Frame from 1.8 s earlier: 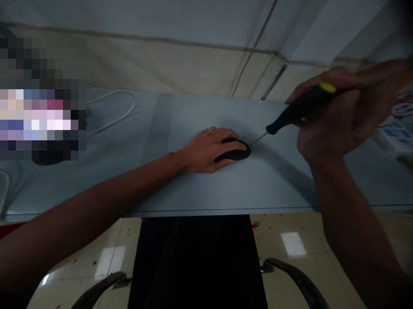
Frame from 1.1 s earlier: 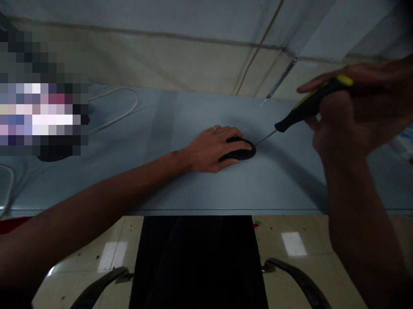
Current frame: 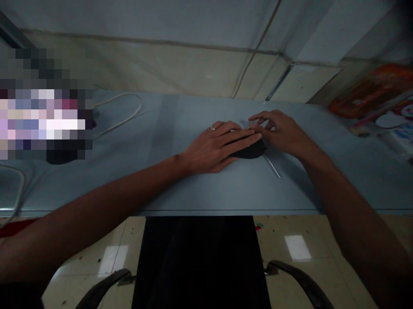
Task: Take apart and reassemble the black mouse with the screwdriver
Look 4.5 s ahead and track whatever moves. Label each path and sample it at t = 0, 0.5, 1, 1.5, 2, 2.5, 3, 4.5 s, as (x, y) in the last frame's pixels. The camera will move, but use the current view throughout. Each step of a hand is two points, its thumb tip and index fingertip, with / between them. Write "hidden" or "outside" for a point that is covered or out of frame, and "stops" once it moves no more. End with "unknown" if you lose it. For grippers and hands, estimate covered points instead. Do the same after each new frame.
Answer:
black mouse body (base): (247, 148) (253, 154) (238, 134) (237, 141) (239, 146) stops
left hand: (240, 157)/(259, 139) (242, 158)/(264, 157) (231, 132)/(237, 121) (228, 134)/(234, 127) unknown
right hand: (250, 127)/(247, 124) (246, 133)/(240, 140) (239, 139)/(230, 124) (239, 144)/(231, 127) (246, 128)/(238, 126) (252, 119)/(245, 120) (250, 126)/(246, 126) (260, 115)/(256, 125)

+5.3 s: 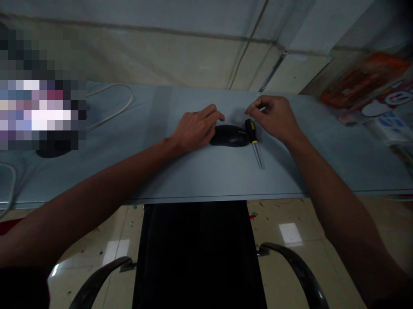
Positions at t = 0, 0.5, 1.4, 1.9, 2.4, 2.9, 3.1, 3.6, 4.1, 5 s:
black and yellow screwdriver: (254, 140) (254, 140) (254, 140) (254, 140) (254, 140) (254, 140) (254, 140) (253, 139) (255, 124) (285, 88)
black mouse body (base): (230, 136) (230, 136) (230, 136) (230, 137) (232, 145) (233, 130) (230, 132) (224, 129) (225, 131) (228, 135)
left hand: (212, 124)/(222, 120) (212, 124)/(222, 120) (212, 125)/(222, 121) (211, 122)/(225, 115) (223, 121)/(225, 116) (231, 143)/(236, 117) (231, 144)/(239, 119) (228, 131)/(230, 115) (226, 128)/(234, 120) (234, 147)/(240, 134)
right hand: (249, 110)/(247, 114) (249, 112)/(248, 114) (250, 116)/(242, 96) (232, 136)/(228, 117) (241, 159)/(226, 125) (234, 124)/(227, 123) (237, 119)/(231, 119) (239, 123)/(245, 112) (247, 111)/(241, 100) (277, 88)/(323, 27)

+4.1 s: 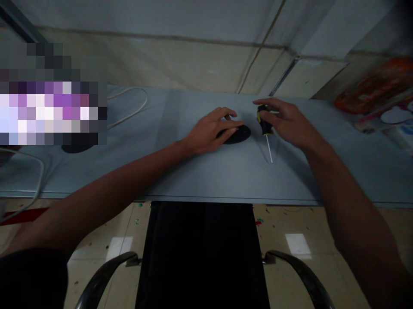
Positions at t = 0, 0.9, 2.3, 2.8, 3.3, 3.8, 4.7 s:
black and yellow screwdriver: (265, 129) (298, 95) (283, 104) (302, 93) (304, 98) (300, 99) (287, 99)
left hand: (236, 131)/(243, 124) (243, 150)/(249, 138) (242, 150)/(248, 138) stops
right hand: (257, 115)/(251, 104) (289, 94)/(338, 36) (275, 104)/(264, 104) (284, 106)/(270, 103) (285, 111)/(272, 106) (289, 111)/(271, 95) (277, 112)/(273, 104)

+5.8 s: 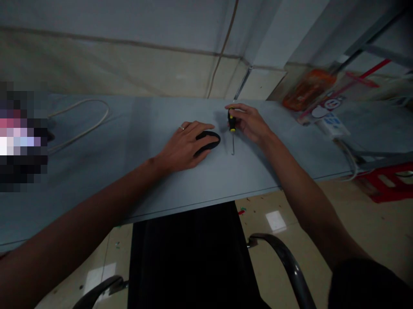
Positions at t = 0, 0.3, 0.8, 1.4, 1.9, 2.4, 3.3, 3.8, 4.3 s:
black and yellow screwdriver: (232, 127) (230, 120) (232, 118) (230, 118) (234, 144) (235, 145) stops
left hand: (212, 153)/(217, 142) (220, 154)/(214, 147) (214, 144)/(209, 143) (211, 141)/(207, 140) (212, 140)/(210, 137) (210, 137)/(209, 136) (210, 140)/(202, 140) (212, 142)/(207, 143) (208, 145)/(212, 139)
right hand: (227, 113)/(227, 110) (234, 104)/(234, 102) (240, 104)/(238, 102) (238, 105)/(238, 103) (224, 129)/(225, 126) (226, 131)/(223, 128) (207, 136)/(208, 139) (223, 119)/(222, 120) (219, 129)/(217, 129)

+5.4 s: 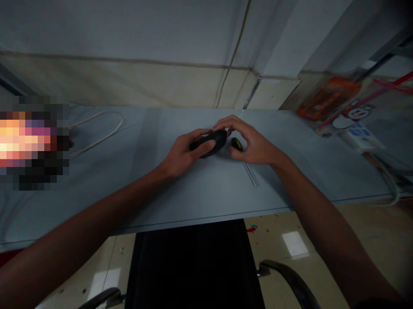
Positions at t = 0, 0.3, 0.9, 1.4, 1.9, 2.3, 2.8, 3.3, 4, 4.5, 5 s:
black mouse body (base): (209, 144) (206, 155) (217, 161) stops
black mouse top cover: hidden (206, 151) (218, 156) (205, 138) (209, 146) stops
small green and brown circuit board: hidden hidden hidden (211, 159) (211, 159) (213, 156) (218, 145) (224, 136) (221, 137) stops
left hand: (217, 144)/(214, 134) (211, 137)/(210, 133) (217, 174)/(220, 134) (206, 143)/(203, 129) (210, 152)/(210, 146) (212, 154)/(212, 154) (217, 151)/(217, 143) (218, 152)/(214, 132) (216, 150)/(216, 129) (219, 151)/(216, 132) (219, 152)/(216, 132)
right hand: (227, 149)/(213, 133) (212, 163)/(204, 140) (219, 170)/(217, 148) (230, 135)/(227, 131) (231, 133)/(227, 135) (223, 126)/(223, 129) (219, 135)/(220, 133) (227, 124)/(226, 123) (225, 128)/(225, 125) (230, 126)/(225, 128) (227, 126)/(225, 129)

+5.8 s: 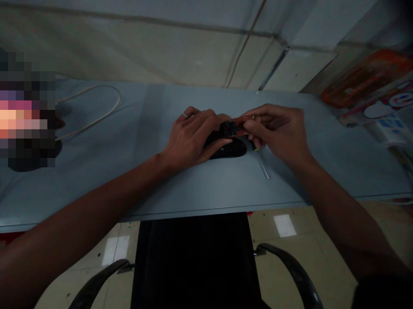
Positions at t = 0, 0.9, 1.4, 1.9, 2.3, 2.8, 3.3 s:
small green and brown circuit board: (235, 128) (242, 130) (241, 134) (243, 133) (242, 134) (242, 138) (246, 130)
left hand: (233, 144)/(228, 122) (236, 147)/(230, 122) (238, 146)/(237, 119) (240, 151)/(227, 125) (237, 150)/(227, 128) (237, 153)/(228, 128) (235, 145)/(235, 124)
right hand: (242, 127)/(241, 120) (241, 146)/(245, 116) (249, 139)/(252, 154) (240, 154)/(245, 122) (242, 149)/(247, 122) (243, 142)/(240, 135) (248, 138)/(253, 140)

